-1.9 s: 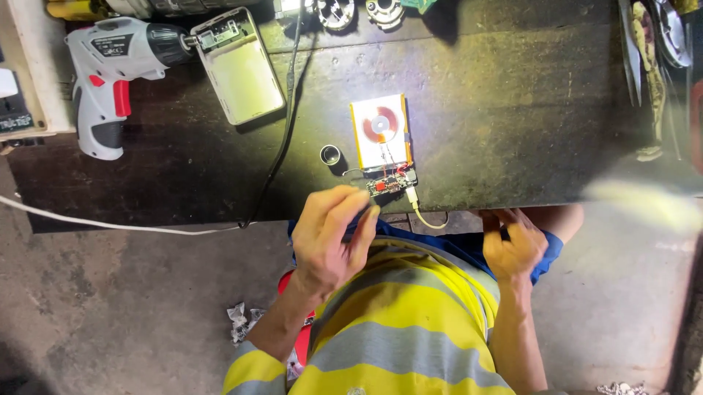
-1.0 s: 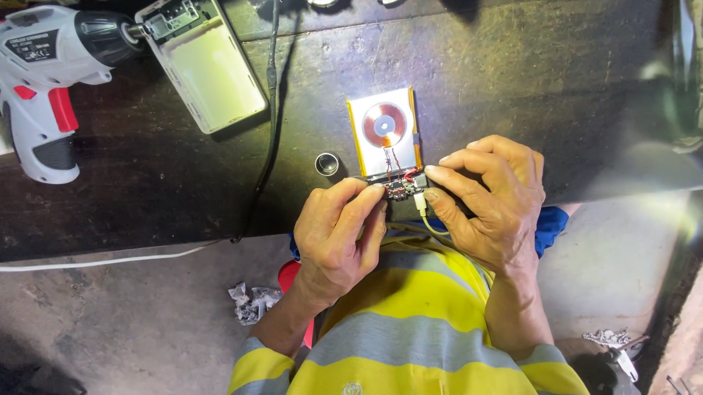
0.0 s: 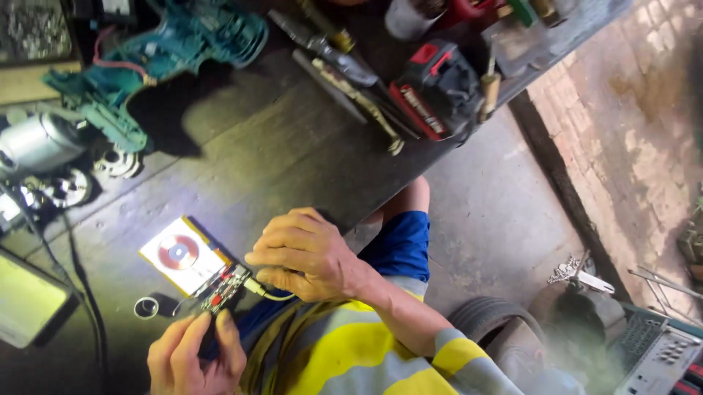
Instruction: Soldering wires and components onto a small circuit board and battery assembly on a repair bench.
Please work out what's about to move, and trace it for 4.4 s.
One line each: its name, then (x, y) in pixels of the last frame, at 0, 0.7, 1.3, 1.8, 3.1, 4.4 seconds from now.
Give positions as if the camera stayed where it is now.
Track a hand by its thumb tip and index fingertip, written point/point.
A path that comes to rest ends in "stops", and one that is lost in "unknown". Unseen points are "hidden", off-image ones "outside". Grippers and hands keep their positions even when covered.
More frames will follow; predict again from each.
left hand: (218, 309)/(203, 317) (207, 321)/(202, 331) (203, 322)/(202, 324) (209, 325)/(205, 328) (210, 319)/(206, 325) (209, 314)/(212, 331)
right hand: (258, 273)/(252, 259) (497, 128)/(506, 102) (438, 124)/(435, 99) unknown

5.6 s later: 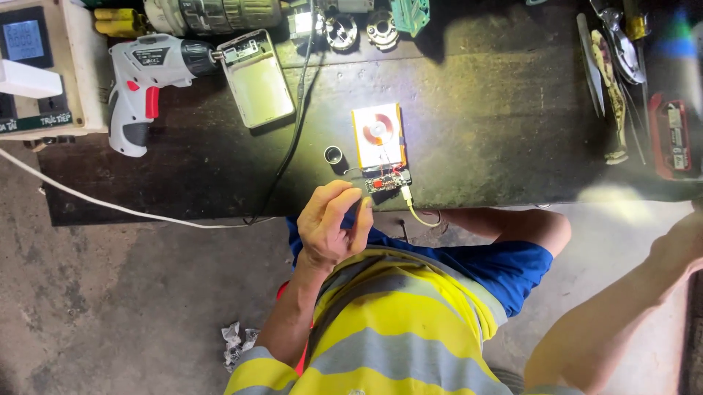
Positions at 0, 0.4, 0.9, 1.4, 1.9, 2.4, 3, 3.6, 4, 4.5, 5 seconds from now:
yellow-handled soldering iron: hidden hidden (611, 233) (597, 205) (561, 175) (567, 187) (554, 193) (481, 199) (457, 214) (445, 208) (473, 210)
left hand: (367, 197)/(362, 195) (371, 189)/(369, 187) (372, 187)/(370, 182) (369, 186)/(367, 183) (363, 190)/(360, 186) (363, 191)/(359, 190) (367, 185)/(365, 176) (368, 182)/(369, 173) (368, 185)/(371, 173) (367, 184)/(370, 172) (369, 185)/(368, 188)

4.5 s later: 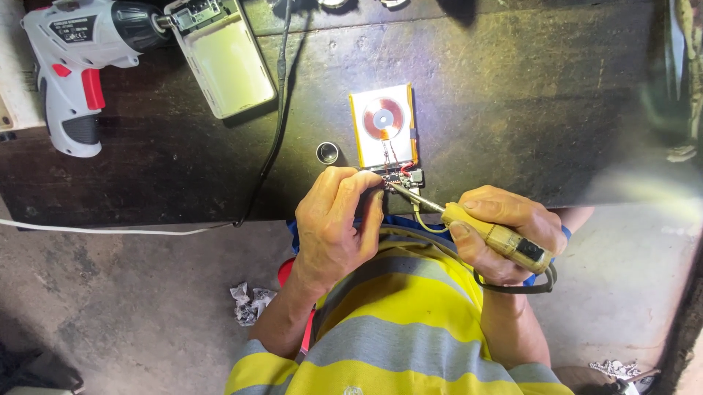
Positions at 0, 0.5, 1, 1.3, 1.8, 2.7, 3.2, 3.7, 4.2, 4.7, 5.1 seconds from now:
yellow-handled soldering iron: (472, 223) (507, 226) (507, 229) (492, 299) (506, 310) (631, 210) (600, 170) (595, 162) (596, 165) (601, 170) (592, 163)
small metal cylinder: (327, 154) (327, 154) (327, 154) (327, 154) (327, 154) (327, 154) (327, 151) (292, 154) (234, 129) (287, 41) (166, 79)
left hand: (376, 191)/(380, 179) (379, 195)/(378, 199) (389, 241)/(387, 241) (468, 323)/(486, 302) (540, 334)/(509, 337) (495, 287)/(500, 267) (323, 172)/(315, 137) (309, 167)/(285, 147) (250, 137)/(231, 122) (298, 56)/(280, 25) (182, 90)/(166, 70)
right hand: (464, 227)/(480, 208) (497, 238)/(513, 216) (495, 250)/(515, 217) (469, 302)/(503, 294) (581, 291)/(608, 294) (636, 213)/(640, 216) (608, 169)/(613, 171) (602, 164)/(610, 164) (603, 166)/(604, 164) (605, 166)/(612, 161) (597, 166)/(604, 156)

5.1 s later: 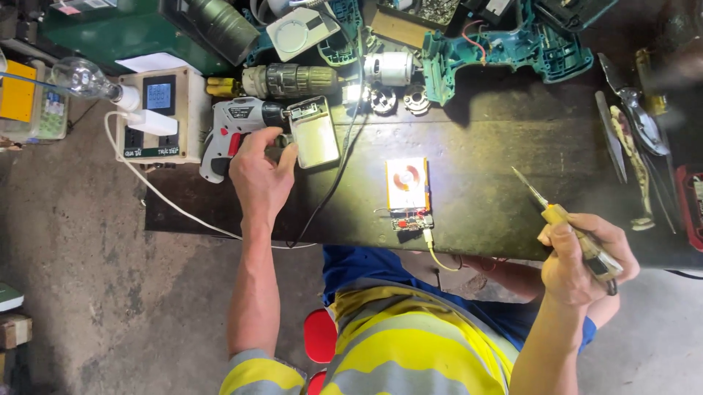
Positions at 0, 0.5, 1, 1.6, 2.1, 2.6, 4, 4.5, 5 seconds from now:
small metal cylinder: (283, 142) (266, 145) stops
open power bank shell: (313, 132) (313, 132) (305, 149) (307, 154) (295, 149) stops
left hand: (289, 149)/(284, 138) (286, 159)/(285, 164) (286, 171)/(284, 186) (279, 171)/(281, 178) (261, 155)/(257, 158) (355, 126)/(353, 123) (498, 188)/(480, 147) (489, 168)/(475, 161) (481, 141)/(473, 144)
right hand: (563, 223)/(569, 218) (565, 221)/(571, 223) (568, 225)/(576, 223) (564, 224)/(575, 222) (548, 225)/(557, 221) (555, 219)/(563, 214) (560, 222)/(574, 221) stops

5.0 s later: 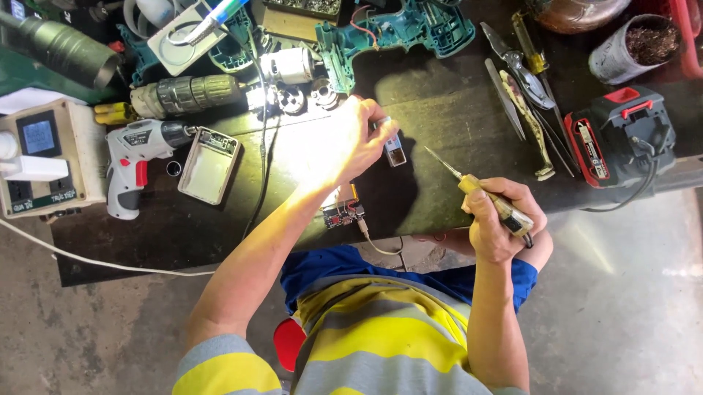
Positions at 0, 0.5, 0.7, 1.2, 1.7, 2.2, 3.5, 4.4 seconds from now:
yellow-handled soldering iron: (478, 193) (449, 189) (447, 183) (440, 174) (462, 189) (449, 200) (402, 232) (395, 232)
left hand: (392, 125)/(386, 129) (281, 187)/(278, 189) (268, 215)/(264, 218) (273, 208)/(269, 214) (275, 210)/(271, 213) (279, 209)/(275, 211) (328, 223)/(328, 211) (327, 219)/(327, 210)
right hand: (473, 186)/(483, 181) (455, 176)/(454, 179) (457, 170)/(454, 173) (448, 155)/(447, 169) (496, 173)/(471, 188) (488, 202)/(461, 196) (383, 228)/(399, 221) (376, 230)/(392, 221)

